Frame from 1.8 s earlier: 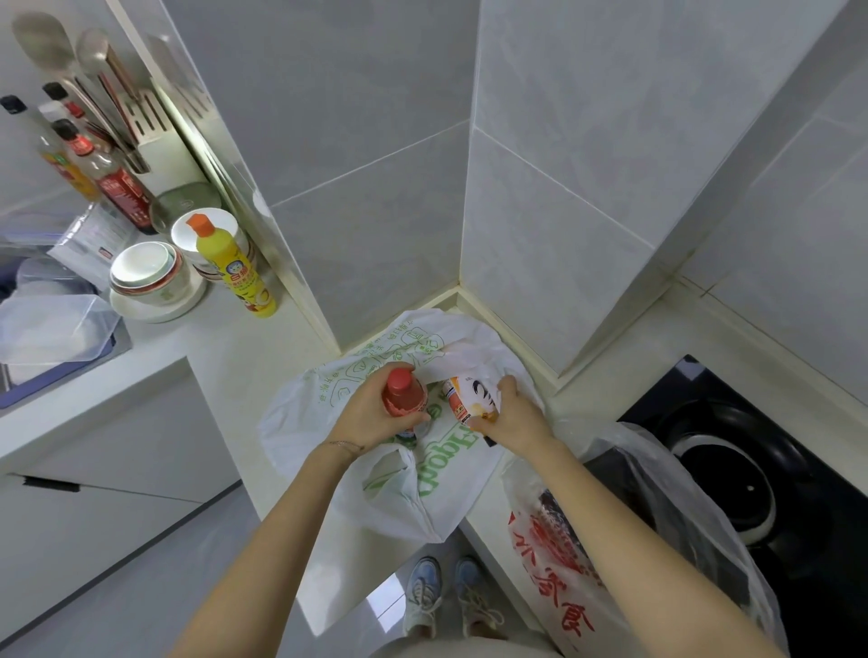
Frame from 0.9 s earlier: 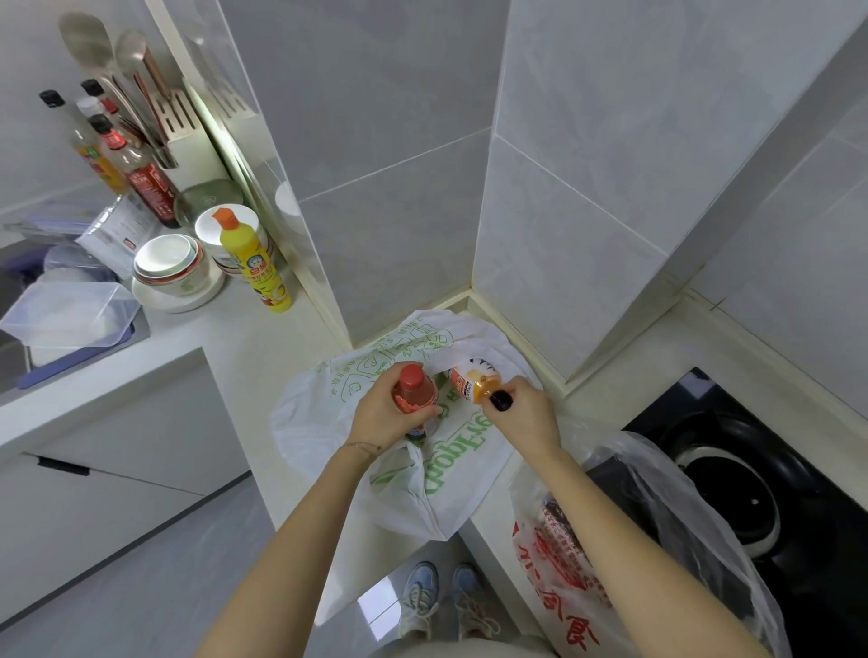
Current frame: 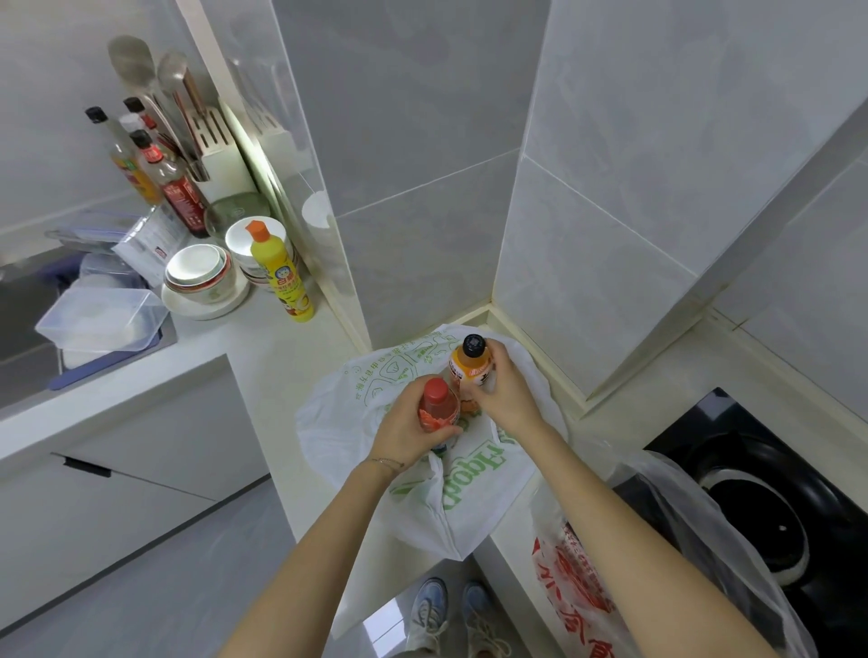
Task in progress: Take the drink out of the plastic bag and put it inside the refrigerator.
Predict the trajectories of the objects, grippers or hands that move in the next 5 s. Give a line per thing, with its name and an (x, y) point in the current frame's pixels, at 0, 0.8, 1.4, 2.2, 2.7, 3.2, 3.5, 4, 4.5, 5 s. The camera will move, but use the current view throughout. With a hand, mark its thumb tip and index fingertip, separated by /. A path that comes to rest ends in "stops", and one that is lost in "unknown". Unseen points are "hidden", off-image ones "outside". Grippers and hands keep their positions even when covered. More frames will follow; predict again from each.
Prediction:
red drink bottle with red cap: (438, 410) (436, 415) (436, 450) hidden hidden hidden hidden hidden hidden hidden
orange drink bottle with black cap: (471, 368) (486, 402) (517, 442) outside hidden hidden hidden hidden hidden hidden
left hand: (462, 431)/(445, 382) (459, 439)/(430, 385) (469, 467)/(421, 419) unknown
right hand: (461, 384)/(471, 344) (464, 427)/(491, 378) (489, 470)/(511, 420) outside unknown

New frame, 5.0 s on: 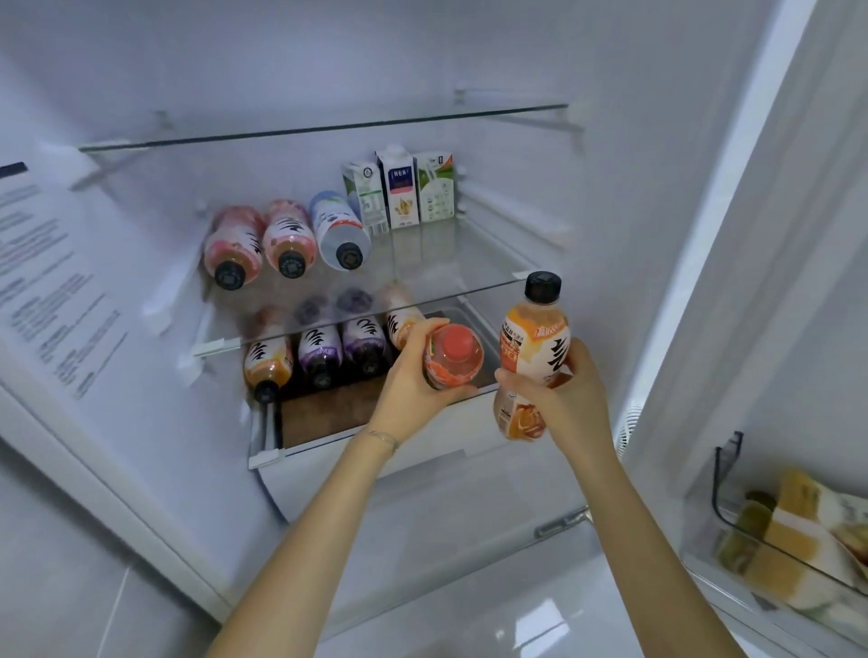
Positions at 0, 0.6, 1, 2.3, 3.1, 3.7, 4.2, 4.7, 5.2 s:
red drink bottle with red cap: (452, 357) (459, 355) (467, 353) (460, 345) (436, 316) stops
orange drink bottle with black cap: (532, 358) (535, 365) (535, 369) (530, 362) (501, 334) (493, 320) (485, 324) stops
left hand: (479, 387)/(455, 322) (469, 379)/(465, 323) (481, 384)/(474, 328) (483, 379)/(481, 328) (449, 342)/(438, 300) (450, 342)/(438, 296) (449, 341)/(440, 297) (427, 349)/(401, 321) (418, 360)/(391, 323)
right hand: (499, 374)/(535, 349) (502, 379)/(540, 353) (501, 381)/(539, 357) (498, 372)/(531, 349) (470, 356)/(498, 317) (463, 328)/(505, 290) (469, 330)/(492, 301) (478, 338)/(503, 306) (488, 353)/(509, 322)

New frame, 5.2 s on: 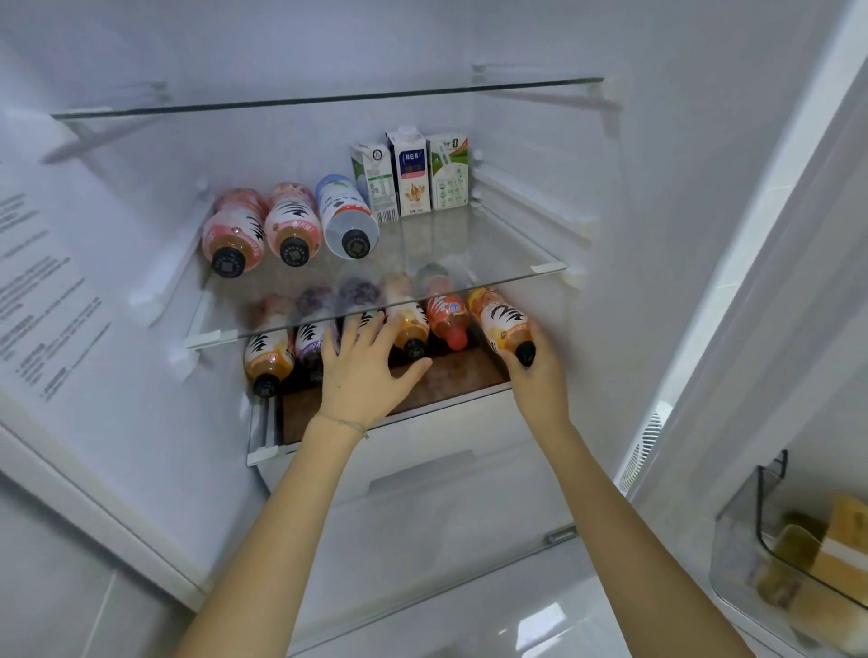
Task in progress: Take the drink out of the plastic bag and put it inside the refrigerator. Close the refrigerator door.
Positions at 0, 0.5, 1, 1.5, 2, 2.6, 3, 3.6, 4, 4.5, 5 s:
orange drink bottle with black cap: (500, 322) (489, 316) (488, 311) stops
white refrigerator door: (814, 380) (814, 380) (814, 380) (814, 380) (814, 380) (814, 380) (814, 380) (814, 380) (814, 380) (814, 380) outside
left hand: (426, 358)/(399, 317) (431, 350)/(403, 310) (430, 354)/(403, 313) (430, 366)/(402, 320) (418, 390)/(391, 335) (470, 513)/(404, 416) outside/(390, 533) unknown
right hand: (501, 351)/(524, 319) (492, 358)/(510, 316) (496, 353)/(501, 318) (489, 346)/(501, 316) (442, 377)/(469, 316) (495, 489)/(514, 389) (549, 650)/(562, 480) unknown

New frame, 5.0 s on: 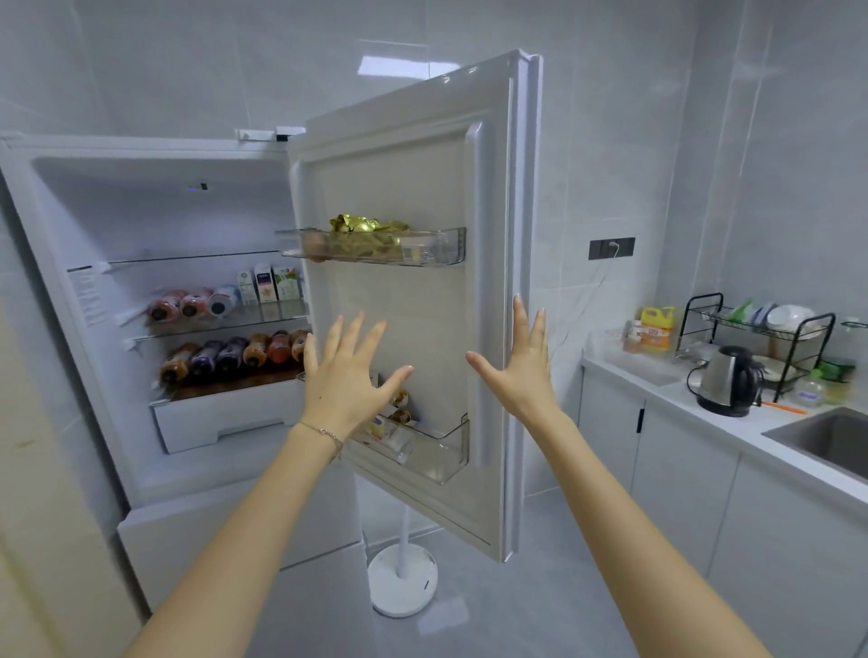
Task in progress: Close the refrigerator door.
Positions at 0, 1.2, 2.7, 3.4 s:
white refrigerator door: (407, 305) (292, 329) (261, 296) (254, 284)
left hand: (409, 365)/(383, 318) (286, 389)/(233, 327) (143, 362)/(70, 322) (139, 365)/(72, 323)
right hand: (469, 352)/(519, 293) (309, 390)/(313, 347) (171, 375)/(157, 325) (170, 379)/(159, 327)

